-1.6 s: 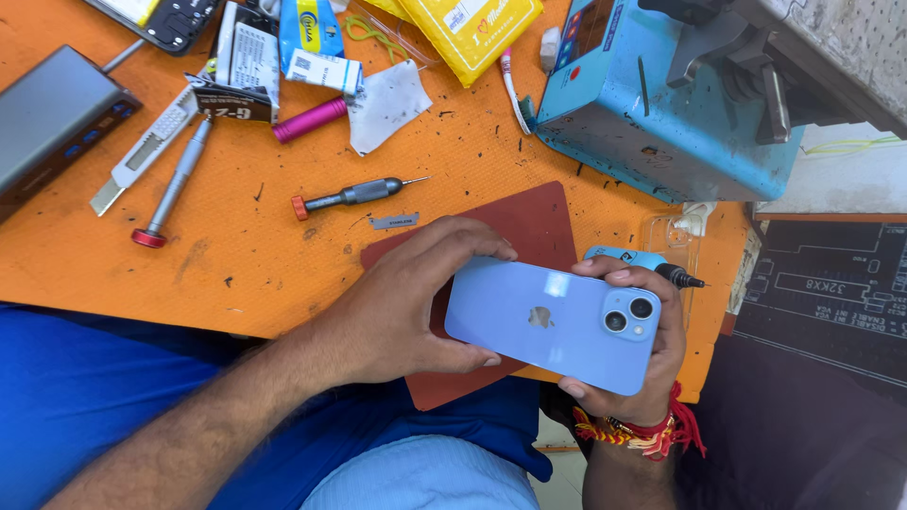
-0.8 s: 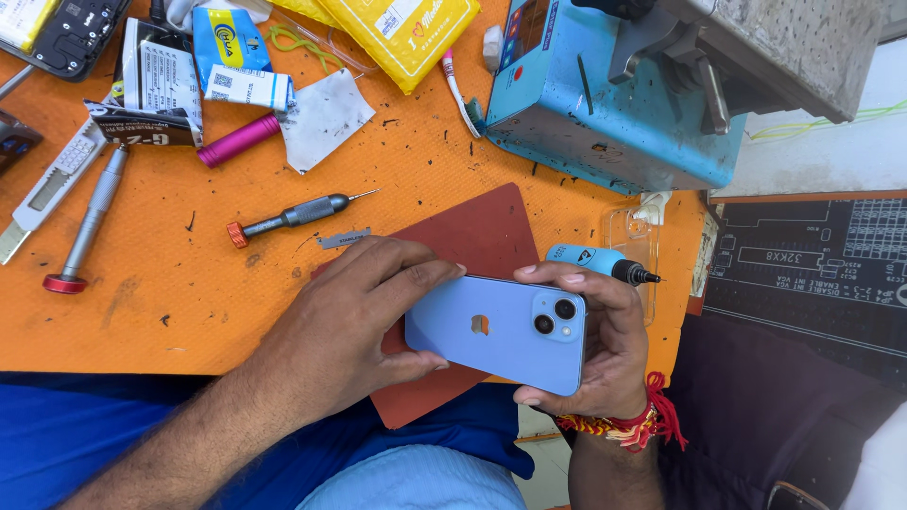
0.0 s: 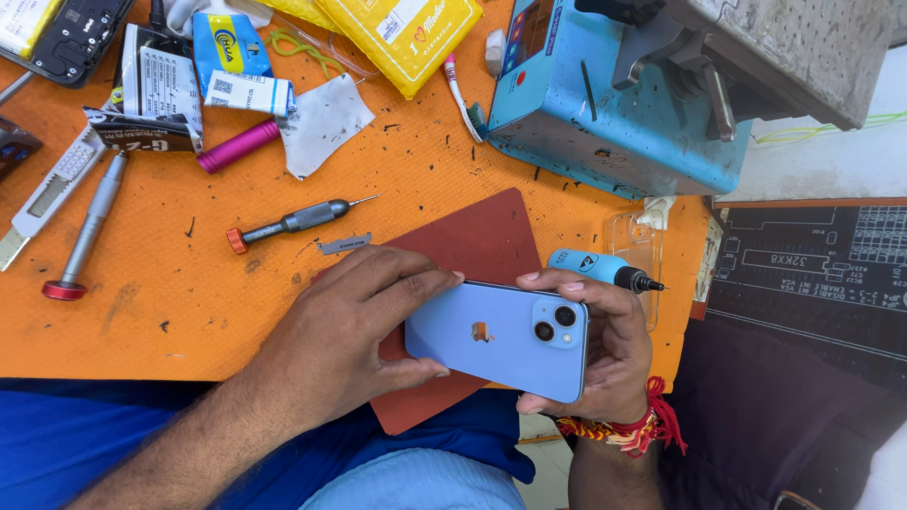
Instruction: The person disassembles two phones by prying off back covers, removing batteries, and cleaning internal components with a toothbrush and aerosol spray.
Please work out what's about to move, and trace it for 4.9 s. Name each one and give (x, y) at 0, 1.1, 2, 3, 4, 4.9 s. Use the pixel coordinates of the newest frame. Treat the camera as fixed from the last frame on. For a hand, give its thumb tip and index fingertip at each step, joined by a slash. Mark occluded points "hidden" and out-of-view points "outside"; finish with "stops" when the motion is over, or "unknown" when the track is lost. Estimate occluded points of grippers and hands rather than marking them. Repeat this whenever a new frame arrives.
light blue iPhone body: (496, 339) (476, 346) (471, 346) (499, 295) (428, 327) (435, 319)
light blue iPhone back cover: (496, 339) (473, 347) (464, 344) (499, 296) (425, 329) (433, 313)
left hand: (441, 373)/(455, 277) (421, 380)/(435, 273) (421, 377)/(427, 272) (458, 368)/(434, 267) (375, 376)/(408, 262) (385, 360)/(391, 260)
right hand: (518, 411)/(567, 291) (480, 425)/(534, 294) (464, 422)/(523, 289) (485, 314)/(496, 246) (435, 388)/(426, 273) (446, 356)/(458, 271)

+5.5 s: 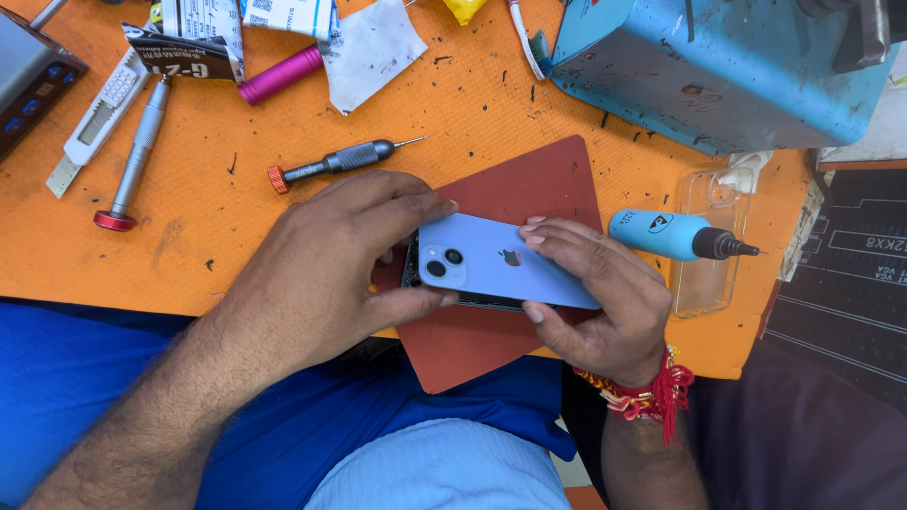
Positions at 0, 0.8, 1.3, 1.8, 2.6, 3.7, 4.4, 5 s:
light blue iPhone back cover: (506, 261) (522, 233) (525, 235) (525, 232) (522, 239) (496, 275) (499, 258) (479, 264)
left hand: (437, 304)/(442, 207) (437, 250)/(431, 200) (423, 241)/(429, 193) (419, 236)/(427, 192) (405, 234)/(429, 189) (378, 296)/(391, 244) (405, 319)/(388, 222) (406, 326)/(376, 200)
right hand: (518, 295)/(536, 237) (558, 245)/(581, 209) (561, 243)/(583, 208) (560, 244)/(585, 207) (557, 248)/(569, 222) (535, 329)/(537, 287) (535, 307)/(539, 223) (503, 325)/(540, 265)

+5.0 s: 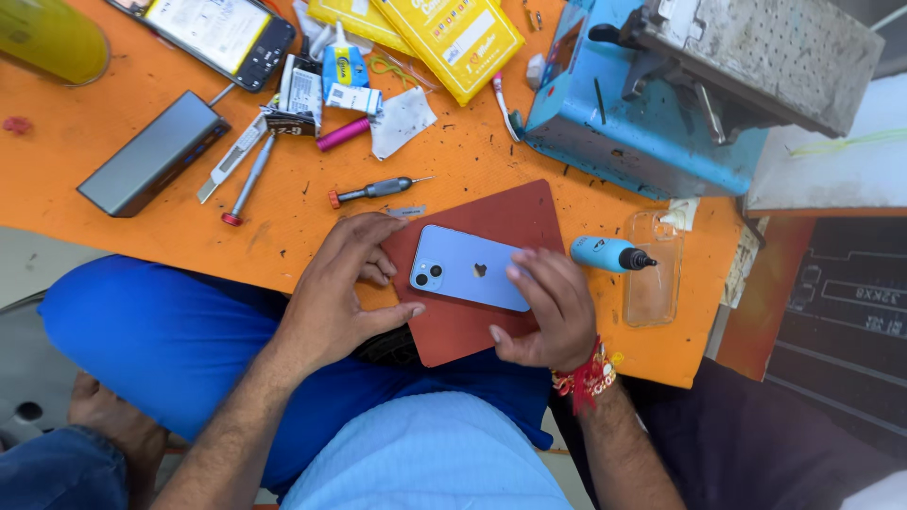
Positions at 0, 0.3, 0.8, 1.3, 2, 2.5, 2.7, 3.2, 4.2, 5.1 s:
light blue iPhone back cover: (473, 268) (473, 268) (473, 268) (473, 268) (473, 268) (475, 267) (474, 269) (481, 267) (489, 251) (494, 246)
blue bottle with black nozzle: (609, 255) (609, 255) (611, 246) (647, 206) stops
left hand: (420, 311)/(405, 223) (423, 320)/(419, 237) (416, 309)/(435, 228) (420, 302)/(438, 227) (418, 302)/(442, 228) (415, 301)/(441, 227) (417, 302)/(441, 226) (430, 305)/(439, 229) (426, 250)/(435, 228) (427, 252)/(431, 231)
right hand: (492, 321)/(514, 271) (607, 304)/(696, 305) (585, 240)/(620, 225) (620, 198)/(657, 186) (620, 217)/(699, 211) (492, 316)/(528, 234) (491, 315)/(512, 236) (501, 301)/(518, 236) (537, 280)/(566, 238) (490, 295)/(468, 262)

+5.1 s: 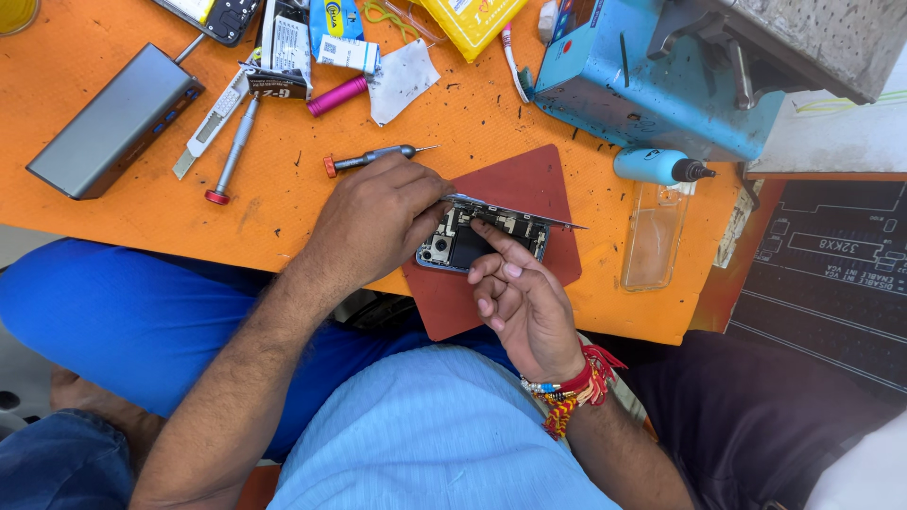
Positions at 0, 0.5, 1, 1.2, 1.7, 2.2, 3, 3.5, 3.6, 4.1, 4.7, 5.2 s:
light blue iPhone back cover: (514, 211) (514, 215) (514, 216) (515, 217) (515, 219) (514, 217) (516, 215) (517, 214) (513, 211) (511, 203) (531, 188) (545, 202)
left hand: (441, 218)/(445, 195) (442, 220)/(447, 197) (442, 219)/(446, 198) (442, 220)/(446, 199) (442, 222)/(447, 201) (442, 220)/(444, 199) (445, 218)/(447, 198) (446, 216)/(447, 194) (446, 216)/(449, 192) (458, 261)/(463, 238) (486, 307)/(498, 280) (498, 299)/(505, 274)
right hand: (510, 264)/(479, 227) (492, 279)/(473, 225) (492, 279)/(475, 227) (492, 280)/(475, 228) (476, 287)/(472, 223) (499, 275)/(476, 225) (529, 271)/(500, 235) (541, 237)/(561, 194) (533, 233)/(542, 196) (542, 219)/(545, 203) (561, 219)/(568, 200) (576, 238)/(570, 218)

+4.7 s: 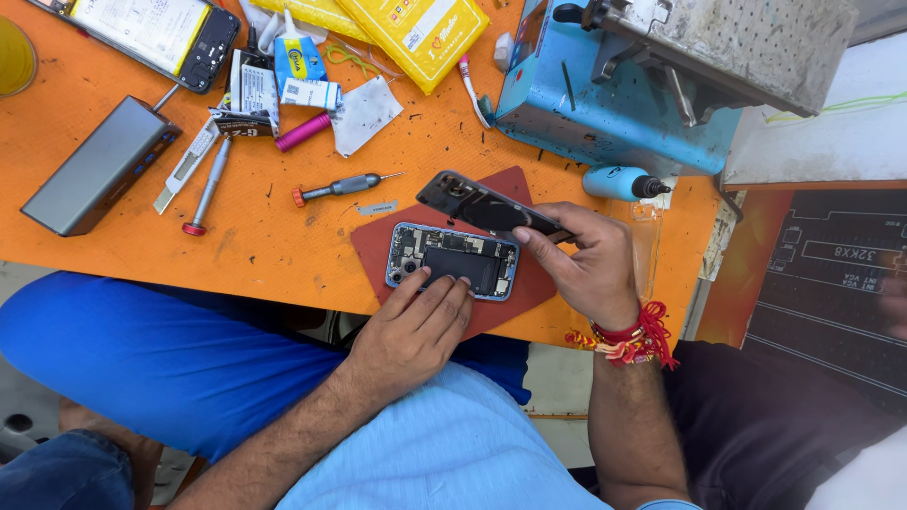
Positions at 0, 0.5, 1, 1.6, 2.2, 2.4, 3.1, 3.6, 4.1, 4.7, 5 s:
light blue iPhone back cover: (490, 207) (506, 219) (475, 292) (468, 310) (443, 261) (423, 240) (461, 224) (489, 286) (494, 276) (474, 259) (471, 257)
left hand: (454, 322)/(464, 296) (457, 313)/(459, 288) (444, 319)/(459, 257) (455, 343)/(477, 280) (422, 301)/(424, 224) (407, 284)/(401, 201) (447, 267)/(450, 187) (481, 343)/(485, 235) (451, 286)/(498, 229) (436, 297)/(460, 218) (437, 296)/(459, 216)
right hand: (518, 235)/(524, 216) (533, 252)/(529, 234) (491, 307)/(482, 292) (489, 324)/(475, 306) (558, 290)/(549, 269) (572, 267)/(573, 253) (549, 279)/(581, 237) (514, 288)/(516, 268) (516, 288)/(508, 272) (482, 308)/(501, 217) (476, 295)/(488, 215)

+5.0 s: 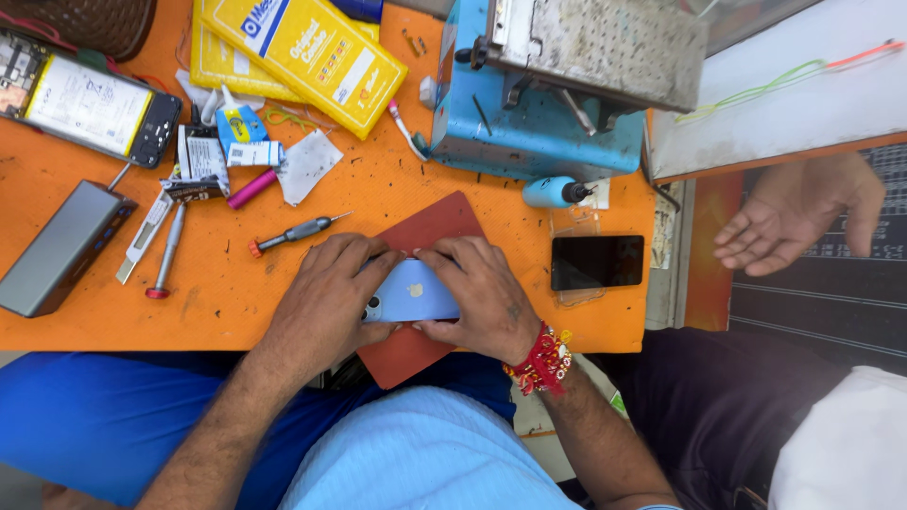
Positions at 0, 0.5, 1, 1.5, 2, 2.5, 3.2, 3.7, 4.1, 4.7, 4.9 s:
light blue iPhone body: (412, 293) (405, 301) (397, 305) (422, 287) (505, 250) (537, 249) (727, 284) outside outside hidden hidden
light blue iPhone back cover: (412, 290) (407, 297) (401, 298) (426, 279) (512, 243) (543, 240) (732, 272) outside outside hidden hidden
opened black phone with exposed battery: (82, 102) (82, 102) (82, 102) (82, 102) (95, 92) (103, 57) (398, 284) (397, 273) (393, 270) stops
left hand: (387, 332)/(395, 254) (388, 336)/(400, 259) (376, 339)/(390, 264) (30, 126)/(38, 82) (50, 119)/(76, 66) (48, 88)/(52, 62) (394, 317)/(412, 286) (387, 310)/(404, 283) stops
right hand: (423, 326)/(421, 250) (419, 327)/(417, 259) (414, 327)/(408, 255) (427, 315)/(439, 244) (500, 288)/(536, 212) (526, 286)/(569, 212) (685, 326)/(778, 215) outside outside outside outside

